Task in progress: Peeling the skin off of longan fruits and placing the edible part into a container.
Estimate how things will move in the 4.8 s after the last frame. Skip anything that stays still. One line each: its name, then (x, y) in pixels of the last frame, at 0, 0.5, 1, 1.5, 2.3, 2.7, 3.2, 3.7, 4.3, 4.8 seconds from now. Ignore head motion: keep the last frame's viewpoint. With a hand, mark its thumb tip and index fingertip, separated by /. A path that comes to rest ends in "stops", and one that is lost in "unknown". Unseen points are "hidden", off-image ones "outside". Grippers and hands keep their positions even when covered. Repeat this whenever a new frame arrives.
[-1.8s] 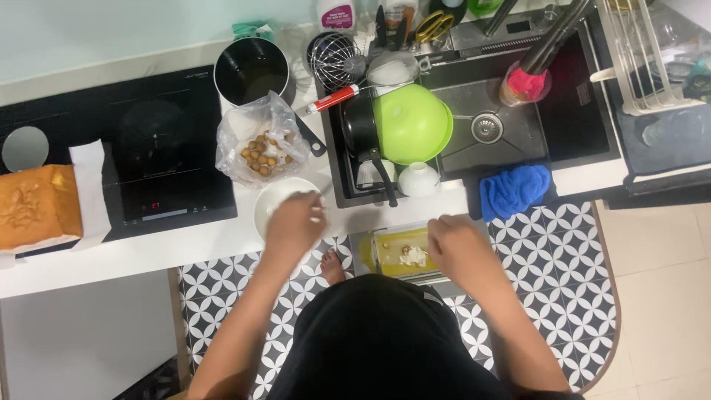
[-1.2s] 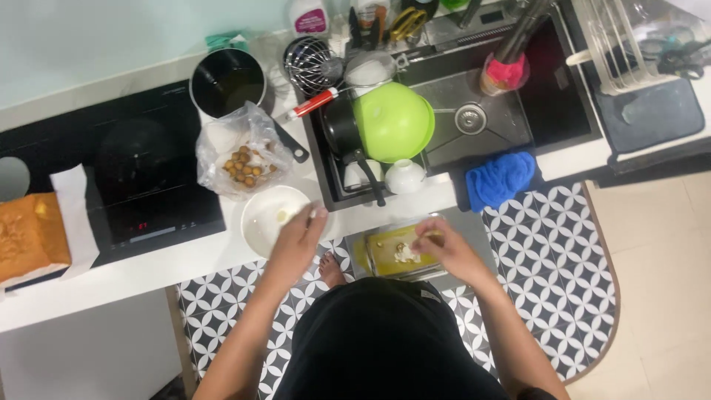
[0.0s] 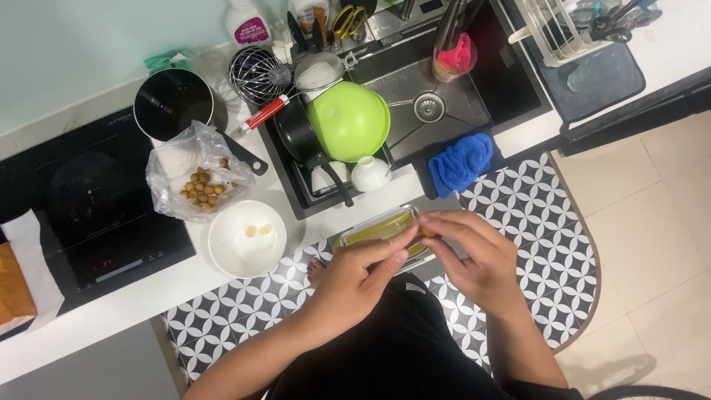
small metal paring knife: (409, 238) (417, 231) (420, 220) (414, 226) (404, 234) (409, 226) (404, 231) hidden hidden (423, 232)
longan fruit: (428, 231) (429, 226) (429, 221) (424, 226) (420, 225) (420, 223) (418, 225) (411, 230) (421, 221) (431, 227)
left hand: (405, 256)/(418, 224) (412, 243)/(424, 217) (411, 234)/(424, 207) (388, 245)/(388, 244) (401, 248)/(412, 214) (400, 243)/(410, 210) (398, 245)/(408, 213) (387, 236)/(399, 205) (384, 245)/(382, 246) (414, 243)/(425, 209)
right hand: (423, 240)/(426, 217) (430, 227)/(434, 212) (421, 225)/(438, 218) (424, 236)/(426, 218) (414, 237)/(431, 232) (409, 233)/(430, 232) (413, 237)/(424, 224) (407, 241)/(410, 221) (427, 223)/(416, 209) (440, 225)/(428, 216)

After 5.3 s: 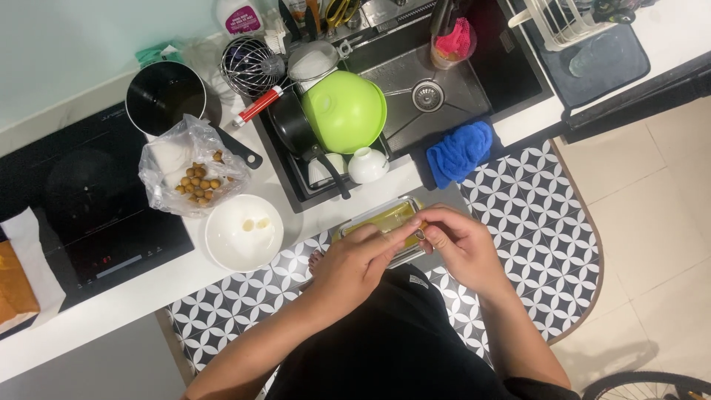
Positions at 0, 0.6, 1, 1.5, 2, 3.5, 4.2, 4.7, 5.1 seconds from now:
longan fruit: (425, 238) (432, 212) (425, 217) (423, 221) (412, 225) (414, 226) (409, 231) (412, 230) (428, 210)
left hand: (397, 250)/(418, 219) (377, 242)/(386, 219) (402, 242)/(409, 208) (400, 244)/(415, 213) (386, 234)/(397, 203) (394, 244)/(405, 214) (391, 248)/(402, 218) (386, 248)/(401, 217) (378, 249)/(390, 226)
right hand: (427, 229)/(415, 219) (433, 222)/(427, 203) (428, 227)/(426, 207) (422, 231)/(421, 216) (415, 237)/(416, 217) (416, 237)/(419, 224) (416, 241)/(417, 226) (410, 239)/(412, 218) (421, 217)/(425, 204)

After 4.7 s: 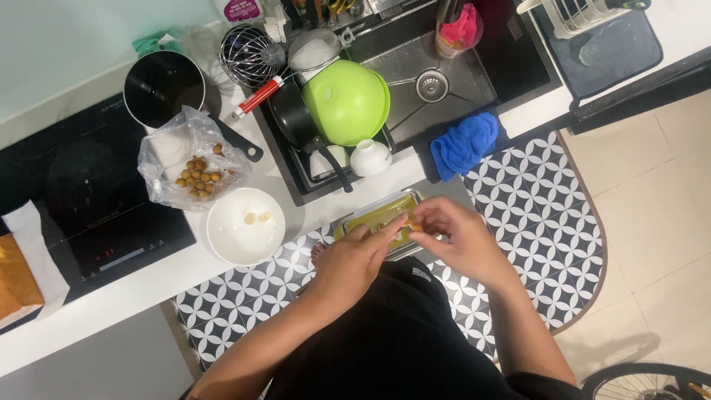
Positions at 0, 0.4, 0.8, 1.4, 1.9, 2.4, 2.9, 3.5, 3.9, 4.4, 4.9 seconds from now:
longan fruit: (414, 227) (430, 207) (420, 213) (427, 221) (428, 224) (428, 222) (425, 219) (423, 221) (424, 221) (435, 200) (433, 211)
left hand: (387, 245)/(404, 214) (380, 245)/(392, 222) (382, 239)/(378, 235) (410, 249)/(422, 213) (406, 244)/(417, 211) (401, 238)/(417, 211) (404, 241)/(413, 210) (403, 239)/(413, 210) (396, 242)/(410, 211) (396, 241)/(387, 240) (408, 244)/(418, 205)
right hand: (412, 237)/(415, 215) (424, 213)/(428, 200) (426, 221)/(419, 206) (426, 232)/(434, 208) (419, 235)/(432, 212) (427, 232)/(430, 210) (420, 228)/(430, 205) (425, 229)/(426, 207) (426, 226)/(433, 215) (447, 201)/(438, 184) (436, 222)/(435, 198)

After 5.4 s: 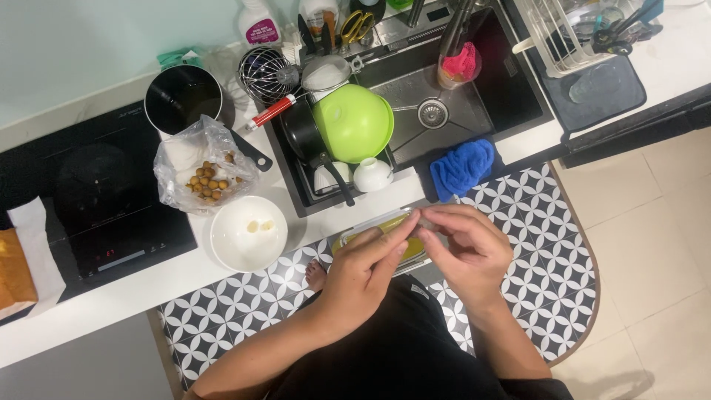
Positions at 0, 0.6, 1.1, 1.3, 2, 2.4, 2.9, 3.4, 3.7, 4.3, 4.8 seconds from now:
left hand: (406, 248)/(416, 213) (402, 240)/(409, 202) (407, 246)/(418, 207) (409, 244)/(417, 207) (406, 243)/(415, 204) (409, 242)/(421, 207) (402, 239)/(411, 199) stops
right hand: (422, 233)/(430, 214) (424, 221)/(431, 203) (423, 227)/(428, 206) (420, 224)/(428, 206) (427, 224)/(426, 199) (423, 224)/(430, 203) (424, 223)/(426, 196) (424, 219)/(429, 203) (421, 217)/(431, 204) (426, 221)/(427, 196) (423, 215)/(431, 198)

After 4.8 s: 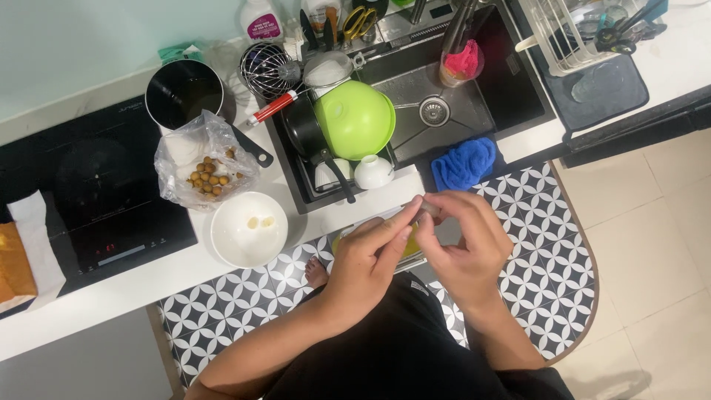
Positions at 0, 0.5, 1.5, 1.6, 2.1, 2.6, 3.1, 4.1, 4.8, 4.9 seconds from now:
small metal paring knife: (416, 218) (400, 210) (401, 210) (405, 211) (410, 214) (416, 215) (370, 248) (326, 280) (291, 283) (288, 283)
longan fruit: (429, 209) (420, 208) (423, 202) (428, 199) (423, 199) (424, 199) (422, 203) hidden (271, 240) (271, 240)
left hand: (409, 234)/(418, 196) (395, 224)/(404, 189) (398, 224)/(404, 186) (399, 232)/(403, 195) (406, 233)/(414, 194) (410, 235)/(418, 194) (407, 239)/(420, 201) (322, 290)/(319, 281) (285, 293)/(286, 283) (284, 293)/(288, 287)
right hand: (425, 212)/(434, 196) (419, 218)/(423, 196) (422, 208)/(426, 185) (426, 208)/(427, 188) (428, 214)/(434, 196) (428, 210)/(434, 189) (430, 211)/(429, 198) (273, 246)/(266, 236) (252, 174)/(241, 158) (246, 179)/(234, 160)

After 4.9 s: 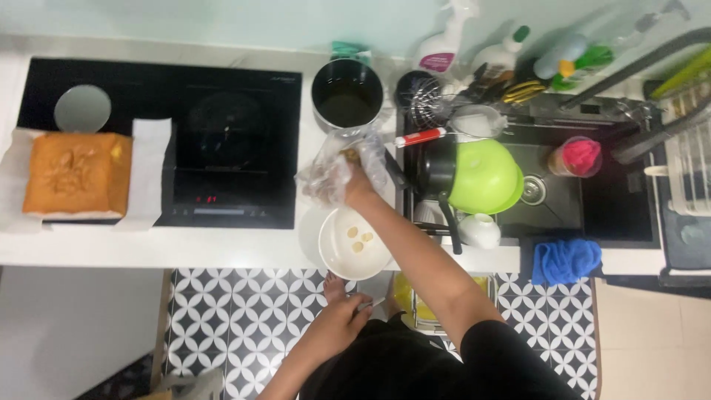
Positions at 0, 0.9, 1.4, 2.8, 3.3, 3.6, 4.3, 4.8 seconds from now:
small metal paring knife: (375, 302) (573, 325) (596, 339) (530, 308) (620, 364) (606, 366) hidden hidden
longan fruit: hidden (576, 319) (610, 334) (588, 338) (590, 348) (590, 355) (568, 329) (553, 327)
left hand: (371, 312)/(372, 305) (561, 337)/(582, 311) (590, 350)/(604, 325) (531, 318)/(539, 300) (590, 367)/(639, 349) (587, 363)/(627, 347) (530, 343)/(566, 326) (511, 334)/(514, 315)
right hand: (343, 178)/(339, 157) (570, 333)/(577, 307) (601, 343)/(614, 321) (603, 349)/(587, 325) (603, 346)/(576, 331) (605, 350)/(581, 345) (570, 335)/(570, 318) (550, 335)/(553, 318)

